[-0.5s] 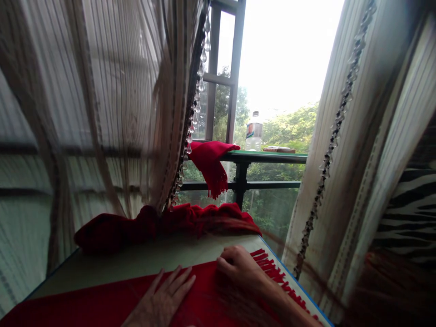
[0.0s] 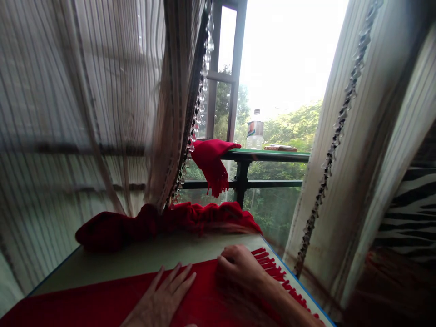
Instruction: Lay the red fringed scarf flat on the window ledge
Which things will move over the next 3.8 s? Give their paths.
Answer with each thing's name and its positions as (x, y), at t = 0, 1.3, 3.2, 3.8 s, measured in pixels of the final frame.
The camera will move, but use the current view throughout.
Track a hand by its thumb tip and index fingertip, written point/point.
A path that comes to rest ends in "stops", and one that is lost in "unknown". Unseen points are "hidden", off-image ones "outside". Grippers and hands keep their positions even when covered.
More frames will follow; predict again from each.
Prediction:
red fringed scarf: (184, 297) (153, 308) stops
right hand: (221, 259)/(230, 271) (216, 260)/(225, 274) (215, 275)/(202, 277) (215, 282)/(199, 294)

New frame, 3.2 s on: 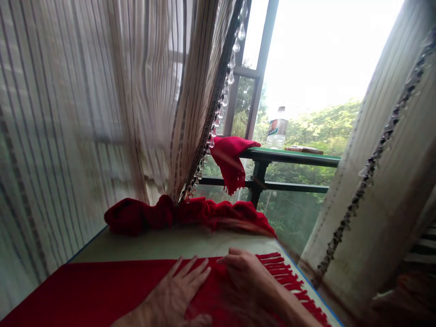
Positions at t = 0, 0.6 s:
right hand: (228, 271)/(214, 272) (228, 279)/(212, 287)

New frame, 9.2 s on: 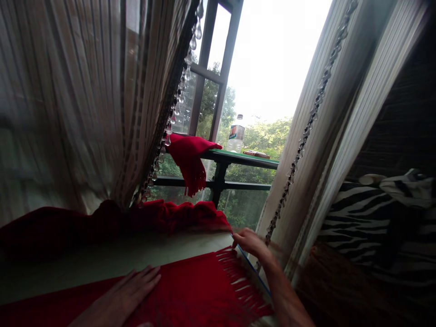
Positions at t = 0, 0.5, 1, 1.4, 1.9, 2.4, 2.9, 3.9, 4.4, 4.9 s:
right hand: (233, 236)/(230, 247) (226, 249)/(221, 249) (223, 254)/(219, 253) (219, 254)/(215, 254) (220, 253)/(217, 254) (228, 250)/(221, 249) (226, 250)/(230, 251) (222, 259)/(218, 258) (229, 252)/(233, 252) (225, 264)/(221, 260)

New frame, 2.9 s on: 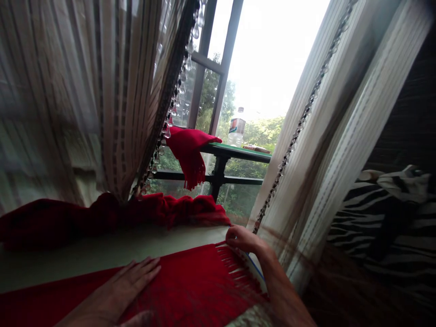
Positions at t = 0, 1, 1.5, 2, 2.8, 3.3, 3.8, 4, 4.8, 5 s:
right hand: (223, 243)/(228, 243) (220, 251)/(216, 250) (227, 244)/(231, 244) (222, 255)/(219, 252) unknown

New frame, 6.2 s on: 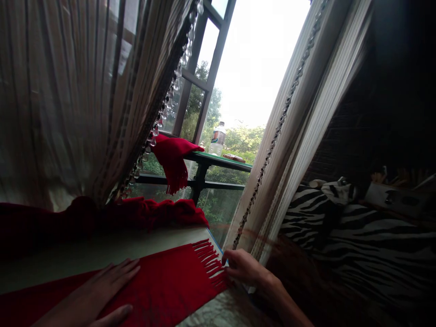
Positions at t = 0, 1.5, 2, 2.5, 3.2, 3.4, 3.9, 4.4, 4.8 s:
red fringed scarf: (140, 292) (143, 291) (141, 292) (136, 293) (89, 314) (83, 314) (76, 314) (82, 305) (91, 305)
left hand: (129, 301)/(136, 269) (131, 303)/(138, 268) (129, 305)/(137, 269) (129, 314)/(140, 269) (136, 309)/(140, 267) (131, 307)/(136, 264) (129, 304)/(130, 264) (132, 304)/(131, 264) (123, 317)/(144, 274)

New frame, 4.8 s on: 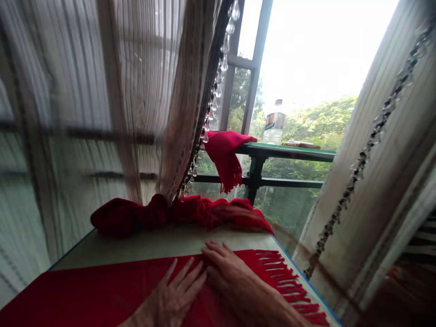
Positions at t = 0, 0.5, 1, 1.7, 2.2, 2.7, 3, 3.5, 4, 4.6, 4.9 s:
left hand: (196, 315)/(210, 274) (205, 320)/(205, 266) (199, 319)/(201, 264) (203, 320)/(202, 263) (200, 322)/(204, 267) (200, 316)/(202, 266) (204, 317)/(202, 264) (202, 313)/(200, 264) (203, 314)/(200, 263) (202, 316)/(200, 267) (204, 317)/(201, 269)
right hand: (208, 269)/(200, 251) (202, 278)/(198, 252) (196, 289)/(193, 253) (199, 284)/(196, 250) (201, 288)/(195, 255) (206, 279)/(202, 251) (208, 279)/(202, 252) (208, 279)/(197, 255) (206, 282)/(197, 254) (202, 296)/(194, 259) (200, 303)/(194, 260)

